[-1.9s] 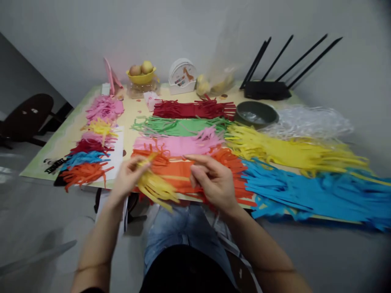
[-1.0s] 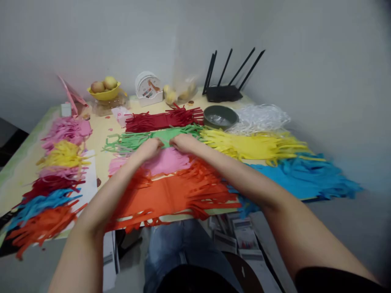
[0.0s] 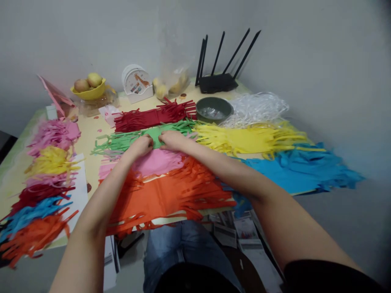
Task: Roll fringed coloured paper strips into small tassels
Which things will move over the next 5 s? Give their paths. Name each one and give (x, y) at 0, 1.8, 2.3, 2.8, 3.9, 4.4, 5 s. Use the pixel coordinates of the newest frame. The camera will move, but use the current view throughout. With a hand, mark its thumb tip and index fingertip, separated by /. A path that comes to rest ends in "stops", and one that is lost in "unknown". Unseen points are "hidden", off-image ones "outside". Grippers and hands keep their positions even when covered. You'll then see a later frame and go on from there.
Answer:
green fringed paper strip: (154, 135) (154, 135) (147, 119) hidden (156, 175) (163, 196) (165, 196)
left hand: (150, 147)/(153, 147) (153, 139)/(154, 140) (117, 128)/(119, 127) unknown
right hand: (161, 148)/(162, 142) (161, 145)/(159, 141) (160, 125)/(160, 123) (167, 120)/(167, 120) (174, 173)/(176, 169) (198, 187)/(188, 189) (184, 200)/(168, 169)

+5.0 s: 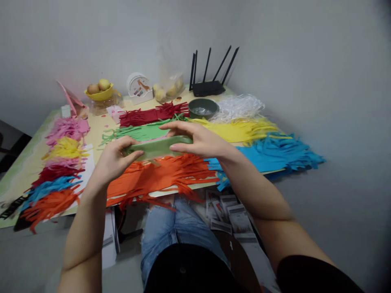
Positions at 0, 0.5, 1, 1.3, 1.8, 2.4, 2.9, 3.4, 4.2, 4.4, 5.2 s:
green fringed paper strip: (156, 147) (153, 146) (154, 147) (154, 143) (154, 142) (154, 146) (152, 147) (155, 156) (154, 138) (156, 128) (145, 141)
left hand: (144, 152)/(141, 149) (138, 149)/(133, 145) (133, 150)/(135, 156) (141, 151)/(137, 148) (136, 149)/(137, 146) (142, 151)/(141, 149) (138, 153)/(138, 150) (153, 157)/(154, 160) (148, 134)/(150, 132) (150, 122)/(152, 122) (146, 121)/(142, 122)
right hand: (168, 147)/(159, 132) (169, 141)/(167, 140) (176, 138)/(171, 146) (168, 143)/(166, 137) (169, 142)/(162, 139) (168, 143)/(164, 142) (168, 148)/(163, 145) (167, 157)/(160, 161) (152, 131)/(151, 134) (150, 120)/(152, 120) (187, 107)/(190, 104)

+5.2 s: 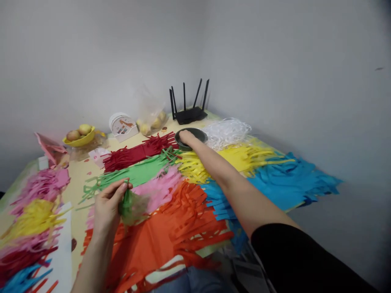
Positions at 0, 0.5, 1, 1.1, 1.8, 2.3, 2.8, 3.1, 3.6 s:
green fringed paper strip: (131, 205) (136, 202) (128, 225) (125, 231) (125, 245) (120, 245) (15, 214) (28, 217) (28, 217)
green fringed paper strip: (137, 173) (137, 173) (137, 173) (137, 173) (137, 173) (137, 173) (137, 173) (137, 173) (146, 172)
small clear plastic ring: hidden (147, 173) (131, 211) (129, 216) (119, 233) hidden hidden hidden hidden
left hand: (128, 184)/(125, 181) (137, 185)/(135, 183) (130, 213)/(133, 213) (129, 216)/(132, 217) (123, 237)/(120, 224) (119, 237)/(119, 225) (42, 207)/(40, 212) (94, 192)/(92, 195) (149, 183)/(149, 180)
right hand: (175, 141)/(178, 137) (147, 174)/(147, 171) (131, 217)/(134, 210) (127, 223)/(132, 214) (114, 247)/(121, 233) (105, 229)/(114, 222) (151, 173)/(149, 174) (160, 179)/(156, 176) (160, 175)/(158, 174)

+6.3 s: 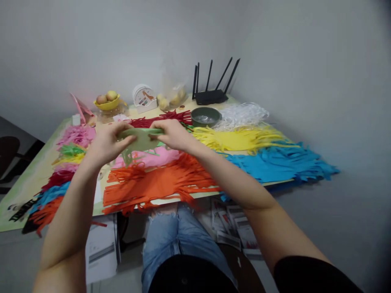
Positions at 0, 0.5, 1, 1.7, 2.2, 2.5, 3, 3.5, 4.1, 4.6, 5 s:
green fringed paper strip: (142, 139) (151, 142) (153, 150) (165, 161) (171, 152) (158, 153) (156, 151) (156, 154) (160, 158) (155, 153) (153, 155)
left hand: (136, 137)/(136, 136) (135, 144)/(135, 142) (131, 150)/(129, 151) (167, 169)/(166, 167) (158, 158)/(147, 164) (148, 157)/(145, 162) (136, 159)/(137, 158) (138, 160)/(139, 164) (159, 162)/(155, 168) (146, 156)/(148, 153) (142, 158)/(142, 162)
right hand: (152, 136)/(148, 137) (173, 137)/(165, 133) (189, 146)/(170, 153) (188, 151)/(176, 167) (180, 157)/(165, 144) (167, 151)/(170, 152) (182, 149)/(172, 154) (179, 153)/(175, 158) (169, 156)/(166, 156) (166, 152)/(160, 150) (166, 153)/(163, 156)

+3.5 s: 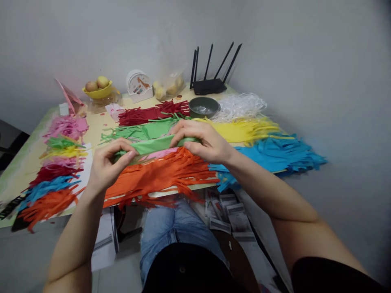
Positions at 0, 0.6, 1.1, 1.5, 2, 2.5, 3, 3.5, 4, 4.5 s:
green fringed paper strip: (155, 146) (159, 150) (153, 145) (151, 147) (155, 145) (153, 149) (160, 153) (157, 151) (161, 141) (163, 149)
left hand: (134, 153)/(135, 158) (157, 154)/(153, 162) (143, 149)/(145, 145) (138, 151)/(139, 155) (144, 151)/(140, 151) (139, 154)/(140, 156) (154, 154)/(155, 158) (151, 149)/(157, 147) (154, 131)/(156, 135) (165, 136)/(160, 145)
right hand: (180, 145)/(175, 150) (168, 148)/(165, 148) (166, 143)/(158, 142) (165, 145)/(162, 148) (167, 144)/(165, 143) (169, 151)/(163, 153) (172, 157)/(160, 153) (158, 153)/(156, 154) (158, 132)/(156, 131) (163, 134)/(161, 136)

